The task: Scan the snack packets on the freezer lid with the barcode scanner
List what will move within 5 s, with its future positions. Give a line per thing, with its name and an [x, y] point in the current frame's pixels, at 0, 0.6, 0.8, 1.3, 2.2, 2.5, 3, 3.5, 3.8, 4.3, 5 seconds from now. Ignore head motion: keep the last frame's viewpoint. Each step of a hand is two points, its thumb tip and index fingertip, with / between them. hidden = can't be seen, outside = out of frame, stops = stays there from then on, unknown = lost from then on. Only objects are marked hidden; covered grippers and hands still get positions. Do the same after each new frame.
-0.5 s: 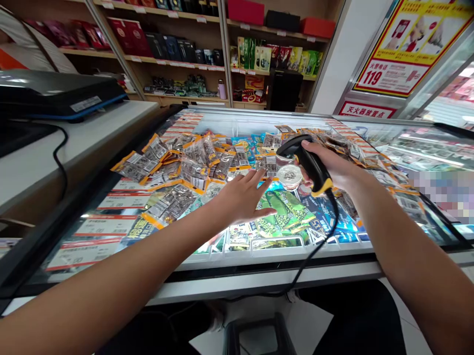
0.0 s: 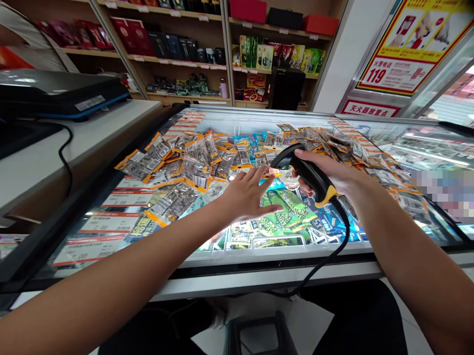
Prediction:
black and yellow barcode scanner: [307, 173] [309, 168] [311, 155] [278, 147] [320, 169] [316, 173] [326, 158] [319, 158] [315, 158] [316, 169] [321, 167]
orange-edged snack packet: [267, 165] [266, 164] [240, 155] [234, 150] hidden hidden hidden hidden hidden hidden hidden
orange-edged snack packet: hidden hidden hidden hidden [264, 161] [264, 163] [253, 157] hidden hidden hidden hidden
orange-edged snack packet: hidden hidden hidden hidden hidden hidden hidden hidden [286, 173] [282, 173] [235, 165]
left hand: [283, 209]/[275, 176] [283, 204]/[275, 171] [272, 189]/[256, 164] [265, 185]/[253, 158] [273, 199]/[272, 172] [273, 199]/[271, 172] [272, 194]/[265, 168] [277, 202]/[274, 175] [294, 230]/[297, 192] [289, 227]/[290, 190] [267, 193]/[241, 180]
right hand: [295, 151]/[294, 175] [301, 144]/[294, 172] [309, 133]/[294, 158] [270, 138]/[270, 149] [312, 147]/[304, 169] [305, 153]/[299, 175] [319, 143]/[314, 162] unknown

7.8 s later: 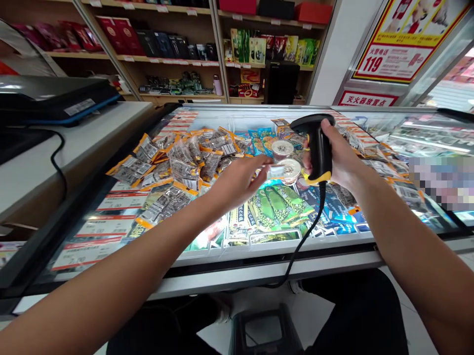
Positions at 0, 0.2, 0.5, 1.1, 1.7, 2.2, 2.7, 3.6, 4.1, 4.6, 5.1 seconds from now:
black and yellow barcode scanner: [318, 146] [317, 149] [318, 152] [314, 167] [314, 166] [308, 159] [303, 154] [308, 170] [306, 172] [328, 150] [316, 159]
orange-edged snack packet: [276, 171] [273, 169] [285, 171] [262, 162] [260, 161] [235, 157] hidden hidden hidden hidden hidden
orange-edged snack packet: hidden hidden hidden hidden hidden hidden [291, 174] [262, 163] [259, 164] [236, 157] hidden
left hand: [267, 171]/[274, 164] [255, 161]/[262, 138] [269, 198]/[282, 184] [272, 198]/[274, 172] [272, 199]/[274, 170] [264, 188]/[258, 163] [301, 240]/[305, 203] [289, 208]/[275, 169] [288, 205]/[276, 168] [271, 188]/[257, 164] [284, 203]/[293, 179]
right hand: [329, 116]/[295, 143] [324, 118]/[294, 145] [319, 122]/[296, 149] [306, 140]/[294, 167] [308, 138]/[292, 166] unknown

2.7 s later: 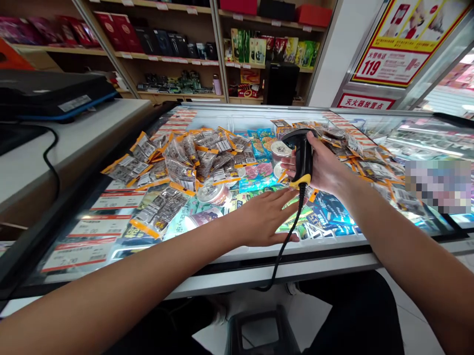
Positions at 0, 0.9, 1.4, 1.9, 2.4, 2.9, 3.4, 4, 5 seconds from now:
black and yellow barcode scanner: [302, 155] [307, 171] [306, 173] [327, 152] [315, 160] [324, 148] [319, 153] [318, 166] [311, 156]
orange-edged snack packet: [290, 175] [261, 164] [259, 165] [235, 157] hidden hidden hidden hidden hidden
orange-edged snack packet: hidden hidden hidden hidden [280, 187] [270, 162] [272, 196] [261, 160] [236, 152]
left hand: [300, 241]/[304, 204] [288, 210]/[274, 170] [287, 206]/[275, 168] [270, 189]/[256, 164] [282, 204]/[292, 180] [267, 157]/[266, 138] [268, 170]/[268, 171] [268, 206]/[270, 174] [261, 187]/[251, 157]
right hand: [307, 130]/[286, 154] [298, 146]/[286, 173] [298, 143]/[283, 172] [326, 136]/[318, 150] [313, 134]/[292, 162] [331, 118]/[301, 146] [321, 123]/[301, 148] [306, 143]/[294, 170] [306, 142]/[305, 153]

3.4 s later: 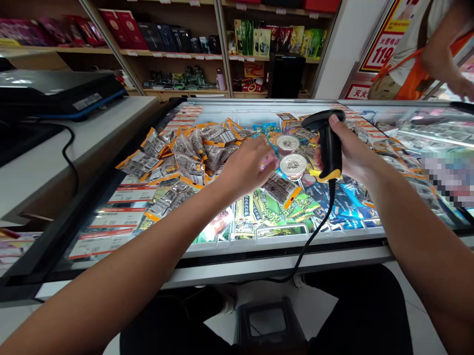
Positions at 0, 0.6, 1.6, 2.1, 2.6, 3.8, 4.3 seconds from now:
black and yellow barcode scanner: [329, 144] [328, 157] [319, 149] [312, 141] [308, 147] [333, 139] hidden
orange-edged snack packet: [281, 188] [269, 153] [244, 145] hidden hidden hidden hidden
orange-edged snack packet: hidden hidden hidden [296, 136] [282, 153] [247, 146] hidden
left hand: [277, 163]/[276, 164] [276, 199]/[278, 168] [269, 181]/[258, 151] [283, 189]/[281, 158] [282, 192]/[285, 167] [272, 176]/[262, 153] [283, 190]/[288, 165]
right hand: [332, 112]/[310, 140] [316, 134]/[303, 162] [315, 133]/[313, 146] [310, 129]/[298, 141] [307, 124]/[287, 145] [325, 127]/[329, 139] unknown

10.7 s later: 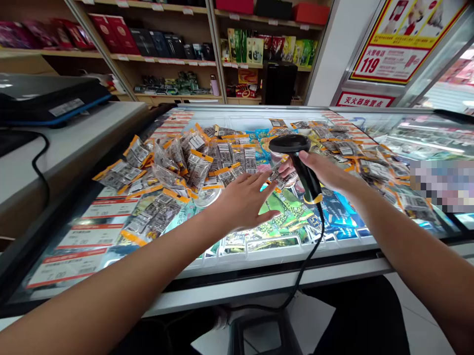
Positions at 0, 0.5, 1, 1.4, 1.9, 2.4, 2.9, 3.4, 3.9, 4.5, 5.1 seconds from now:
black and yellow barcode scanner: [302, 167] [315, 176] [312, 175] [295, 149] [299, 173] [319, 168] [303, 150] [293, 138] [320, 178] [339, 187] [369, 135]
orange-edged snack packet: [280, 170] [268, 167] [267, 168] [243, 164] hidden hidden hidden hidden hidden hidden hidden
orange-edged snack packet: hidden hidden hidden hidden [280, 176] [279, 181] [260, 173] [235, 164] hidden hidden hidden
orange-edged snack packet: hidden hidden hidden hidden hidden hidden hidden hidden [279, 174] [260, 167] hidden
left hand: [280, 214]/[278, 183] [293, 214]/[285, 179] [293, 212]/[284, 177] [270, 206]/[256, 177] [284, 226]/[284, 182] [289, 236]/[287, 189] [283, 216]/[272, 180] [273, 207]/[258, 173] [286, 215]/[288, 189] [287, 212]/[275, 178] [290, 151]/[278, 138]
right hand: [299, 152]/[284, 170] [303, 148]/[293, 179] [307, 145]/[291, 174] [286, 135]/[285, 149] [291, 156]/[286, 170] [310, 136]/[285, 168] unknown

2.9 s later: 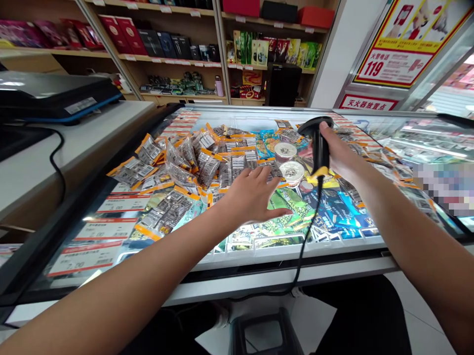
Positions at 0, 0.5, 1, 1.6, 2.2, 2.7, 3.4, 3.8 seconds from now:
black and yellow barcode scanner: [311, 150] [300, 139] [329, 177] [347, 186] [376, 137] [371, 140] [360, 174] [359, 167]
orange-edged snack packet: [268, 172] [245, 162] hidden hidden hidden hidden hidden hidden
orange-edged snack packet: hidden hidden [288, 173] [269, 166] hidden hidden hidden hidden
orange-edged snack packet: [284, 125] [284, 125] [284, 125] [284, 125] [284, 125] [289, 137] [299, 163] [308, 169]
left hand: [291, 213]/[279, 179] [281, 204]/[267, 171] [294, 212]/[295, 188] [294, 210]/[282, 177] [296, 151]/[285, 138] unknown

